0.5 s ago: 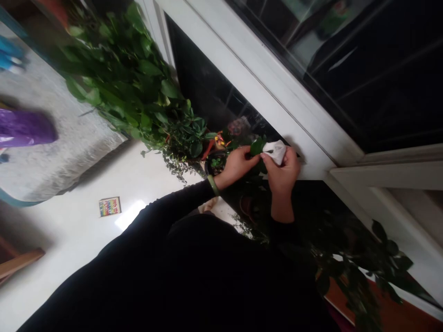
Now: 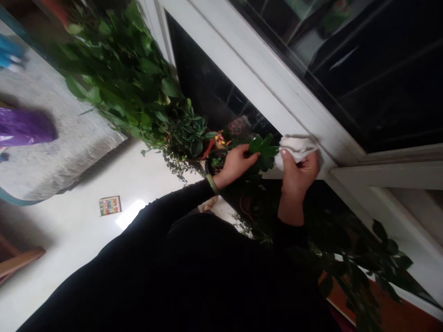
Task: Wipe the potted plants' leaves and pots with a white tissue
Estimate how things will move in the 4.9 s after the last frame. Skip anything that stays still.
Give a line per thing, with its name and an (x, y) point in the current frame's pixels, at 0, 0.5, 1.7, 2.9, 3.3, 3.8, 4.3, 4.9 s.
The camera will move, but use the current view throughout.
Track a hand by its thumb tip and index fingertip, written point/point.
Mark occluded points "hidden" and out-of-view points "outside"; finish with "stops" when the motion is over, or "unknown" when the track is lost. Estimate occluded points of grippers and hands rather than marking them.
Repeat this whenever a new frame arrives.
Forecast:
white tissue: (296, 149) (299, 149) (265, 167) (262, 168) (270, 174) (279, 168) (277, 167) (288, 149)
left hand: (258, 153)/(257, 154) (254, 155)/(258, 154) (259, 156)/(262, 152) (260, 152)/(258, 150) (261, 153)/(259, 151) (260, 153)/(257, 149) (257, 150)/(250, 148) (256, 152)/(252, 149)
right hand: (281, 147)/(290, 145) (309, 149)/(303, 143) (265, 156)/(268, 151) (256, 157)/(264, 151) (265, 161)/(272, 155) (288, 155)/(291, 154) (288, 156)/(276, 158) (284, 153)/(278, 146)

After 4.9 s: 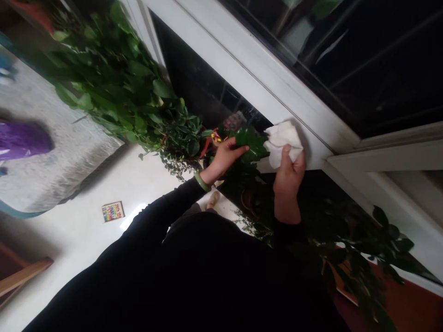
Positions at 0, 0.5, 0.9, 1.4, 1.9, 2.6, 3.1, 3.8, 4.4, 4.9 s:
white tissue: (283, 142) (262, 153) (262, 154) (271, 156) (275, 151) (268, 146) (262, 142) (270, 155) (260, 157) (264, 159)
left hand: (252, 147)/(248, 145) (253, 147)/(249, 144) (254, 150)/(251, 147) (256, 151)/(251, 146) (253, 140)/(246, 141) (255, 139)/(250, 140) (254, 141)/(251, 139) (252, 140)/(250, 140) (252, 145)/(255, 143) (253, 153)/(259, 146)
right hand: (279, 146)/(274, 139) (265, 148)/(261, 142) (255, 152)/(260, 143) (268, 154)/(274, 147) (283, 150)/(281, 147) (265, 146)/(272, 142) (258, 145)/(258, 141) (275, 156)/(271, 151) (256, 149)/(259, 145) (253, 153)/(264, 146)

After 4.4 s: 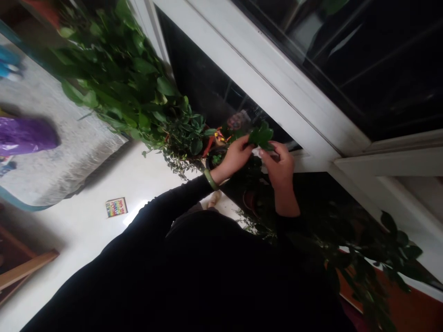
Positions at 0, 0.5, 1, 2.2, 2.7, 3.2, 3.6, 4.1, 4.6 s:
white tissue: (264, 158) (268, 159) (265, 163) (277, 159) (265, 157) (269, 153) (276, 154) (264, 161) (263, 163)
left hand: (256, 145)/(260, 143) (257, 153)/(264, 146) (256, 151)/(262, 146) (251, 145)/(256, 142) (248, 144)/(254, 138) (250, 146)/(255, 142) (251, 147)/(256, 144) (250, 144)/(253, 139) (249, 143)/(252, 139)
right hand: (260, 149)/(263, 145) (257, 154)/(269, 147) (257, 156)/(268, 151) (279, 154)/(290, 150) (260, 154)/(269, 151) (262, 153)/(271, 145) (282, 149)/(288, 145) (261, 158)/(268, 157) (262, 157)/(268, 156)

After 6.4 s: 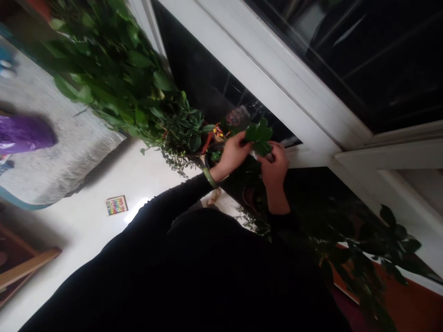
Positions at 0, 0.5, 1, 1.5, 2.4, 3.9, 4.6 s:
left hand: (250, 143)/(256, 137) (251, 143)/(257, 140) (249, 145)/(258, 140) (250, 146)/(258, 142) (247, 144)/(253, 136) (253, 155)/(258, 150) (252, 150)/(256, 145)
right hand: (257, 153)/(260, 147) (261, 145)/(268, 142) (257, 149)/(264, 143) (261, 149)/(269, 146) (250, 156)/(258, 153) (260, 154)/(268, 156) (263, 155)/(268, 157)

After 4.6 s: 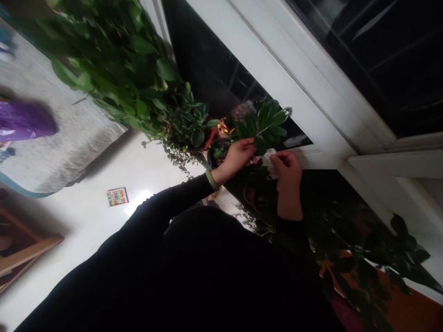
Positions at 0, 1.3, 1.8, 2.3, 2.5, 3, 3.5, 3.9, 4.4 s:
white tissue: (270, 161) hidden hidden hidden (277, 159) (268, 187) (212, 184) (216, 168) (238, 157)
left hand: (257, 148)/(262, 143) (241, 157)/(248, 150) (245, 157)/(249, 144) (251, 149)/(250, 150) (250, 147)/(249, 149) (240, 153)/(247, 143) (228, 155)/(233, 155) (248, 139)/(253, 132) (259, 142)/(263, 145)
right hand: (268, 154)/(273, 156) (265, 143)/(265, 145) (272, 145)/(278, 148) (266, 147)/(270, 145) (279, 143)/(283, 140) (274, 188)/(271, 182) (217, 183)/(220, 184) (223, 167)/(226, 169) (245, 157)/(242, 164)

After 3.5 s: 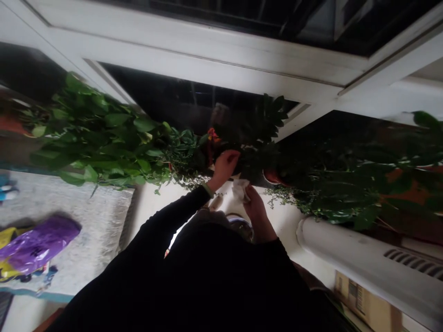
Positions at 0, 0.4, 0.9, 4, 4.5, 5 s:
white tissue: (239, 190) (235, 174) (247, 153) (240, 147) (227, 178) (231, 170)
left hand: (236, 157)/(240, 154) (245, 134)/(245, 126) (255, 131)/(259, 131) (246, 128)/(255, 137) (225, 151)/(227, 156) (224, 163)/(226, 160)
right hand: (244, 185)/(246, 185) (241, 169)/(244, 169) (255, 149)/(255, 157) (240, 151)/(245, 145) (233, 176)/(235, 178) (232, 172)/(236, 172)

